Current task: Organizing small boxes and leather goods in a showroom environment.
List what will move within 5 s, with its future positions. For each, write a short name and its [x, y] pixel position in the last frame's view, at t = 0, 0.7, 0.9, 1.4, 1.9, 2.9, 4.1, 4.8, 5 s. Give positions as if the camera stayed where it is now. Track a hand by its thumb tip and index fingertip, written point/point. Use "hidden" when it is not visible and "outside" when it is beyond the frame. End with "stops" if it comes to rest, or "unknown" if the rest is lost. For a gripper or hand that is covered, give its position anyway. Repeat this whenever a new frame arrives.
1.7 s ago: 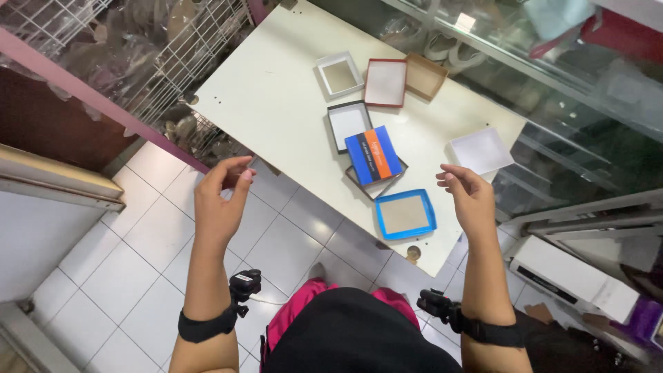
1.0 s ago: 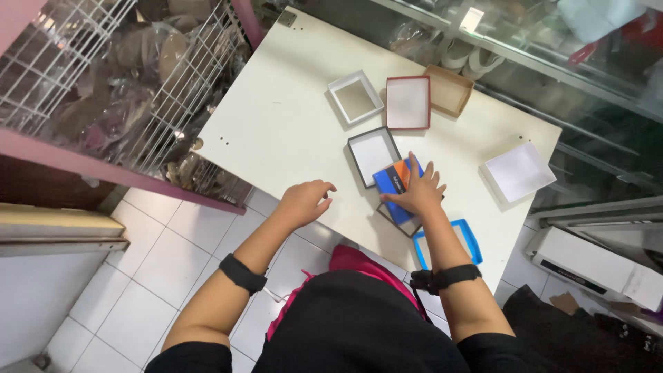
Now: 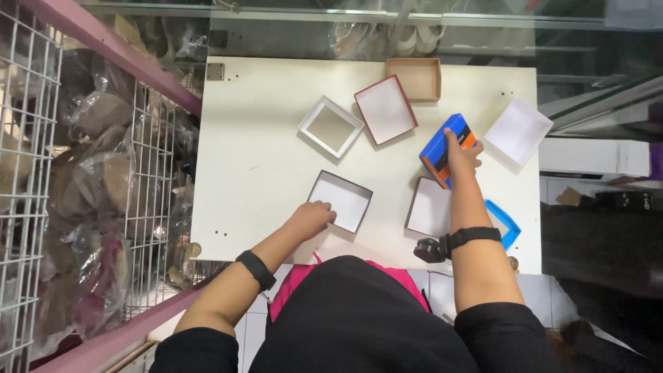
blue box lid with orange and black stripes: [449, 151] [431, 138] [430, 145] stops
dark gray box lid with white interior: [340, 201] [326, 209] [327, 201] [324, 197] [310, 199] [307, 207] [304, 202] [283, 199] [283, 200]
red box half with white interior: [385, 110] [385, 110] [385, 110] [379, 131] [378, 140] [370, 176] [372, 178] [314, 200] [314, 202]
left hand: [325, 223]/[327, 223] [319, 234]/[324, 231] [322, 226]/[327, 222] [300, 224]/[306, 220] [286, 221]/[293, 221] [278, 204]/[276, 181] [276, 203]/[276, 180] [279, 198]/[282, 188] [281, 204]/[282, 188]
right hand: [445, 132]/[483, 143] [424, 164]/[438, 151] [393, 173]/[390, 152] [378, 166]/[378, 155] [401, 156]/[401, 150] [383, 203]/[382, 203] [384, 189]/[389, 175] [326, 179]/[325, 181] [326, 181]/[326, 182]

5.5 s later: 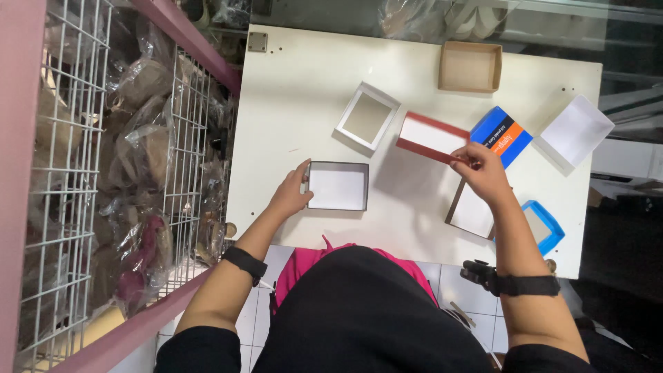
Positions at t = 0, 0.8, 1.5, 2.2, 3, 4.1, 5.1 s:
dark gray box lid with white interior: [338, 186] [336, 171] [316, 183] [318, 184] [317, 179] [317, 184] [389, 170]
red box half with white interior: [433, 139] [394, 186] [385, 192] stops
plastic-wrapped dark leather pouch: hidden hidden hidden hidden outside [390, 189] [390, 192]
left hand: [310, 195]/[308, 160] [307, 187]/[307, 154] [293, 190]/[286, 155] [307, 177]/[305, 150] [302, 182]/[302, 161] [294, 181]/[284, 157] [345, 180]/[359, 158]
right hand: [451, 163]/[452, 156] [409, 218]/[406, 214] [413, 189]/[418, 171] [531, 54]/[531, 45] outside [416, 191]/[415, 191] [434, 159]/[414, 168]

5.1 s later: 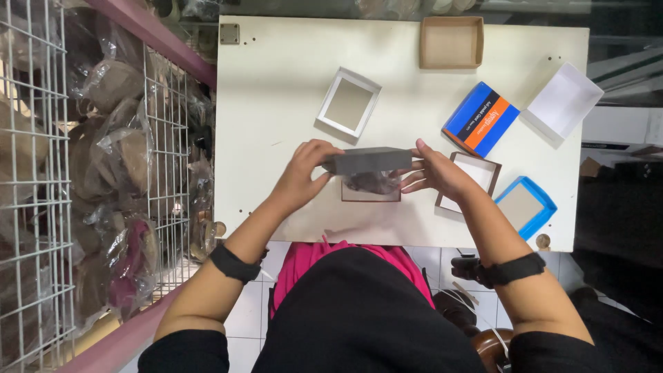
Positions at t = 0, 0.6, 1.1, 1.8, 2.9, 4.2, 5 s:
dark gray box lid with white interior: [371, 161] [373, 177] [371, 184] [373, 184] [382, 176] [367, 198] [364, 196]
left hand: [326, 175]/[338, 151] [350, 181]/[339, 151] [352, 184]/[339, 176] [354, 185]/[340, 168] [367, 178]/[351, 147] [350, 205]/[335, 173] [337, 224]/[339, 166]
right hand: [416, 145]/[397, 155] [391, 191]/[406, 171] [390, 186]/[405, 161] [392, 185]/[405, 163] [406, 176]/[413, 158] [377, 212]/[383, 166] [382, 230]/[359, 181]

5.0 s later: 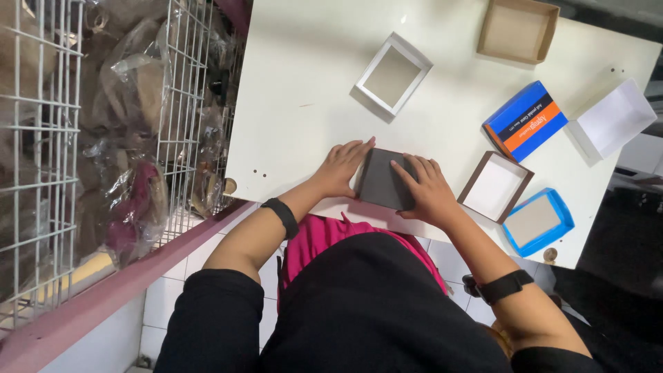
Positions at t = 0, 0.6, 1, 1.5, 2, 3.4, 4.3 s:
blue box lid with orange and black stripes: [525, 121] [525, 121] [525, 121] [525, 121] [525, 121] [537, 119] [359, 164]
dark gray box lid with white interior: [390, 179] [389, 182] [388, 182] [388, 180] [401, 176] [443, 157] [443, 157]
red box half with white interior: hidden hidden hidden hidden [366, 173] [371, 163] [324, 167]
left hand: [354, 202]/[371, 142] [356, 201]/[372, 142] [357, 200]/[374, 146] [356, 201]/[373, 145] [356, 198]/[369, 139] [340, 193]/[355, 134] [335, 158]/[327, 140]
right hand: [402, 218]/[392, 162] [403, 217]/[391, 165] [401, 216]/[392, 164] [401, 217]/[393, 164] [404, 211]/[406, 157] [482, 128]/[554, 116] [378, 206]/[355, 154]

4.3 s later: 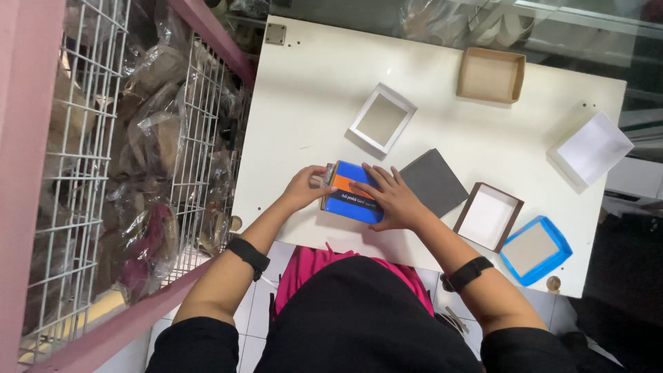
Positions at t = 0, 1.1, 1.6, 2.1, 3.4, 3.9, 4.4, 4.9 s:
blue box lid with orange and black stripes: [355, 193] [352, 192] [354, 194] [355, 191] [488, 138] [492, 152] stops
red box half with white interior: [324, 197] hidden hidden hidden [365, 191] stops
left hand: [333, 188]/[326, 172] [334, 188]/[335, 160] [341, 194]/[337, 167] [343, 191]/[331, 166] [342, 188]/[338, 167] [340, 188]/[337, 172] [339, 187]/[336, 172] [340, 193]/[339, 163]
right hand: [375, 232]/[351, 184] [375, 228]/[348, 173] [365, 225]/[349, 168] [367, 227]/[351, 165] [451, 152]/[518, 129] [469, 151]/[523, 142] [551, 213]/[584, 207] [544, 186]/[581, 159]

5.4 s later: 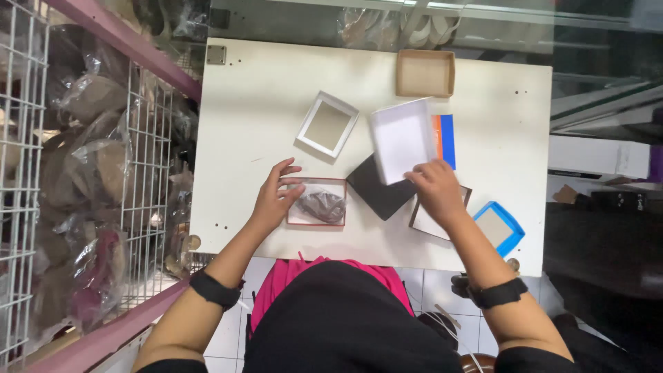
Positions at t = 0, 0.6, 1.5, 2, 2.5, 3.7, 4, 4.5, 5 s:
red box half with white interior: [317, 202] [317, 202] [317, 202] [317, 202] [311, 207] [305, 213] [295, 214] [294, 213] [460, 147]
plain white box base: [404, 141] [256, 217] [271, 222] [265, 218] [239, 206] [266, 209] [273, 210] [284, 211] [296, 213]
plastic-wrapped dark leather pouch: [320, 206] [311, 205] [284, 219] [279, 222] [253, 210] stops
left hand: [300, 187]/[292, 162] [233, 221]/[235, 202] [253, 238]/[253, 187] [258, 225]/[256, 193] [233, 213]/[217, 188] [276, 209]/[271, 185] [275, 206]/[272, 184] [278, 207]/[273, 180] [281, 208]/[277, 180]
right hand: [419, 182]/[411, 176] [316, 213]/[315, 192] [285, 237]/[289, 215] [266, 228]/[264, 204] [313, 236]/[312, 227] [291, 206]/[287, 180] [298, 249]/[273, 200] [297, 247]/[281, 194] [423, 154]/[475, 133]

